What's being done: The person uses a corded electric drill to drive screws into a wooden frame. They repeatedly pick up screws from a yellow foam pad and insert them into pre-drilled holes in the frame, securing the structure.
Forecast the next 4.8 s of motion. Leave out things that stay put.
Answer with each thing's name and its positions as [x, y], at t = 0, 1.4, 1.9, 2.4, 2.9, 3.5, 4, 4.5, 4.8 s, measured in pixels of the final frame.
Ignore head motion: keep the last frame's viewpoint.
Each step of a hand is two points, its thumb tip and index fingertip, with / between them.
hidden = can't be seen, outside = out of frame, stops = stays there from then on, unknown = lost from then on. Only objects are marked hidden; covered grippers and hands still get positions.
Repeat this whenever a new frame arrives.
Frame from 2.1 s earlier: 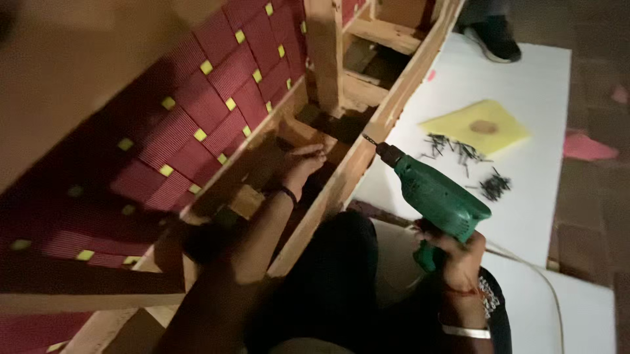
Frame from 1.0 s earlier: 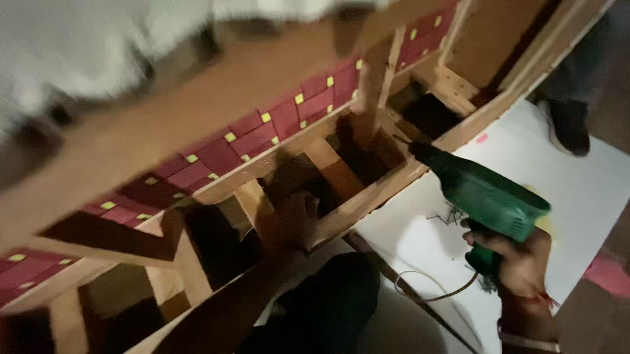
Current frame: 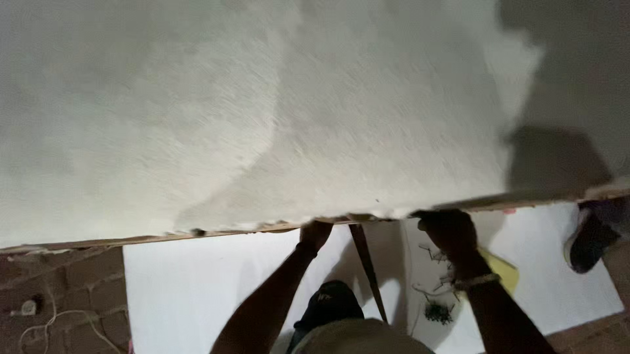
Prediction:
green corded electric drill: [425, 216] [435, 221] [526, 278] [532, 302] [489, 251] [453, 216] [450, 207] [447, 201] [447, 198]
white power cord: [89, 320] [89, 320] [357, 266] [285, 222] [313, 263] stops
black screw: hidden hidden hidden hidden hidden [370, 200] [379, 177] stops
left hand: [335, 218]/[332, 218] [336, 336]/[334, 331] [382, 279]/[380, 276] [309, 247]/[306, 234] [323, 302]/[322, 296] [369, 194]/[371, 191] [370, 173]/[378, 166] [381, 171]/[387, 168] [388, 171]/[394, 168]
right hand: [424, 224]/[419, 218] [428, 238]/[427, 233] [513, 305]/[507, 290] [517, 327]/[512, 310] [483, 274]/[481, 264] [458, 237]/[452, 230] [457, 229]/[453, 220] [454, 223]/[453, 214] [457, 218]/[457, 206]

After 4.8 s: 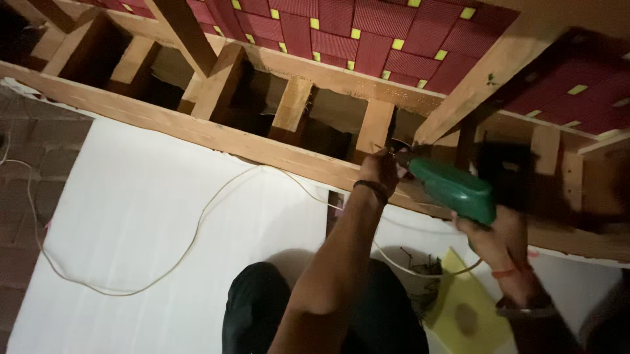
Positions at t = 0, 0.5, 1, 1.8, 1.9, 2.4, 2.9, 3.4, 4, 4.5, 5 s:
green corded electric drill: [451, 189] [436, 147] [401, 126] [407, 121] [403, 122] [397, 129] [402, 133] [395, 133] [384, 213] [301, 269] [243, 297]
yellow foam pad: [466, 313] [466, 313] [466, 313] [466, 313] [466, 313] [466, 313] [466, 313] [466, 313] [466, 313] [467, 305] [345, 235]
left hand: [393, 143]/[402, 145] [395, 164]/[391, 164] [373, 135]/[368, 132] [404, 95]/[399, 102] [400, 97]/[396, 103] [395, 107]/[379, 119] [397, 116]/[389, 119] [392, 112]/[390, 112] [371, 185]/[377, 178] [285, 244]/[295, 237] [219, 277]/[233, 269]
right hand: [455, 216]/[460, 205] [452, 169]/[457, 168] [422, 145]/[431, 146] [422, 143]/[431, 145] [424, 142]/[420, 129] [423, 147]/[427, 143] [423, 146]/[428, 144] [413, 152]/[422, 148] [457, 296]/[455, 294] [459, 318]/[456, 331] [358, 238]/[352, 222]

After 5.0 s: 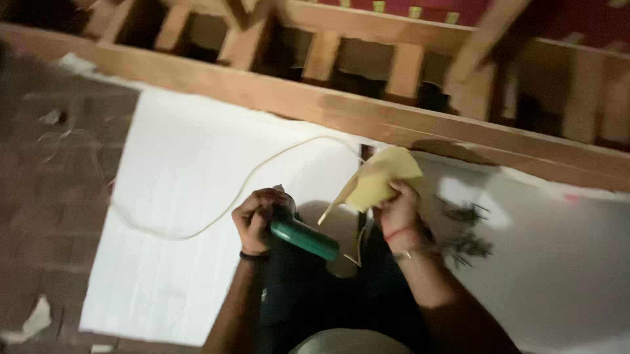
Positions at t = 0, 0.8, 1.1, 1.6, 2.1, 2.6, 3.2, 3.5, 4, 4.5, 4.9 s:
green corded electric drill: [287, 226] [316, 234] [340, 233] [335, 224] [312, 226] [267, 239] [259, 196] [294, 185] [323, 192] [322, 196] [326, 192]
yellow foam pad: [379, 180] [267, 161] stops
handful of black screws: [463, 212] [463, 212] [451, 216] [455, 221] [446, 204] [252, 198] [220, 212] stops
black screw: hidden hidden hidden hidden hidden hidden [214, 175] [214, 175] [214, 175] [215, 172] [200, 157]
left hand: [265, 207]/[277, 202] [297, 215]/[308, 213] [324, 210]/[334, 205] [321, 199]/[332, 201] [293, 206]/[300, 210] [251, 225]/[259, 224] [257, 192]/[256, 189] [242, 180]/[242, 181] [242, 186]/[242, 190] [242, 183]/[241, 187] [226, 177]/[223, 175]
right hand: [392, 179]/[385, 167] [445, 228]/[484, 204] [442, 220]/[465, 199] [452, 222]/[462, 207] [447, 189]/[445, 195] [243, 191]/[242, 188] [283, 222]/[282, 216] [301, 203]/[308, 202] [331, 212]/[339, 206] [334, 217]/[335, 211] [337, 213]/[341, 211]

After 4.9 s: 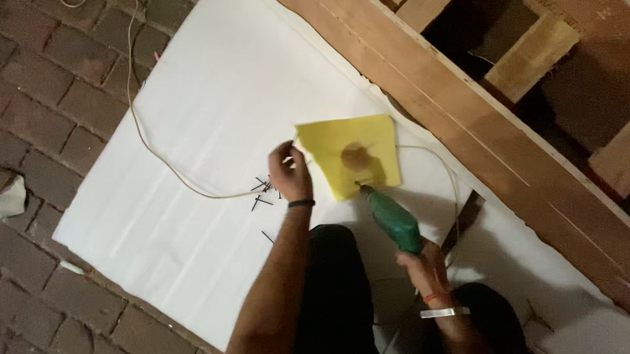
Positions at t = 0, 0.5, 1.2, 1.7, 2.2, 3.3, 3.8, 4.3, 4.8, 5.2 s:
green corded electric drill: [396, 221] [421, 217] [416, 211] [422, 213] [428, 212] outside outside outside outside outside
black screw: [293, 141] [337, 154] [339, 151] [343, 151] [351, 156] outside outside outside outside outside
left hand: [290, 148]/[288, 143] [333, 154]/[332, 145] [323, 156]/[327, 148] [333, 152]/[339, 150] [329, 156]/[328, 155] [574, 161]/[591, 169] [615, 152]/[626, 161] outside/[610, 134] outside/[606, 121] [618, 131]/outside
right hand: [400, 256]/[402, 252] [424, 246]/[416, 236] [416, 239]/[407, 232] [425, 242]/[415, 233] [429, 242]/[418, 232] outside outside outside outside outside

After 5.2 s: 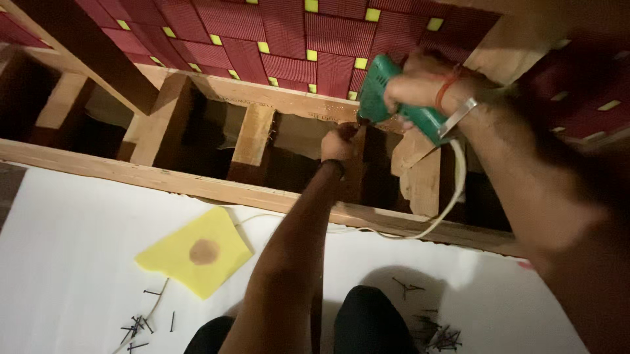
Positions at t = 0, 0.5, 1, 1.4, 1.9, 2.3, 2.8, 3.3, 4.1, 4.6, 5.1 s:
green corded electric drill: [386, 90] [388, 97] [379, 112] [372, 111] [374, 114] [377, 116] [367, 102] [366, 99] [358, 115] [311, 194] [285, 251]
black screw: [172, 321] [172, 321] [172, 321] [172, 321] [172, 321] [172, 321] [172, 321] [172, 321] [178, 309] [182, 303] [199, 250]
left hand: [352, 135]/[356, 122] [391, 53]/[386, 54] [386, 76]/[382, 69] [371, 79]/[373, 81] [375, 75]/[377, 80] [379, 80]/[379, 83] [271, 210]/[272, 204] [311, 193]/[312, 183] [182, 296]/[175, 294] [190, 307]/[183, 312] [195, 254]/[196, 258]
right hand: [389, 106]/[393, 105] [386, 112]/[387, 114] [385, 126]/[385, 127] [379, 131]/[382, 132] [379, 128]/[380, 128] [381, 127]/[384, 130] [371, 120]/[377, 114] [369, 118]/[376, 118] [358, 139]/[363, 137] [303, 229]/[307, 222] [279, 282]/[283, 259]

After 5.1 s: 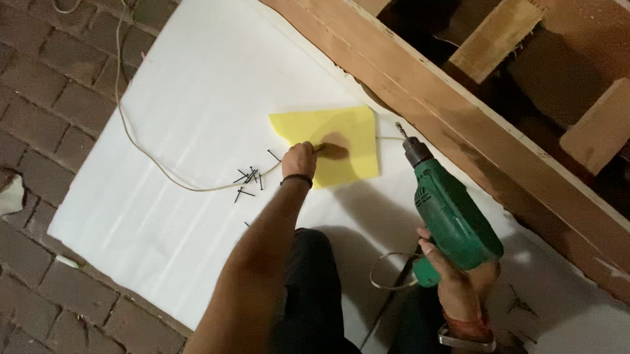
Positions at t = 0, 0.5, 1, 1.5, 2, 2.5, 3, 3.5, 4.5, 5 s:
green corded electric drill: [453, 214] [451, 210] [502, 218] outside outside outside outside outside outside outside
black screw: [321, 148] [326, 150] [367, 126] outside outside outside hidden hidden hidden hidden
left hand: [312, 148]/[310, 151] [314, 154]/[314, 154] [361, 140]/[365, 136] [575, 126]/[587, 133] [614, 121]/[623, 116] [613, 121]/outside outside outside outside outside
right hand: [427, 243]/[442, 221] [428, 239]/[437, 220] [473, 249]/[484, 226] outside outside outside outside outside outside outside

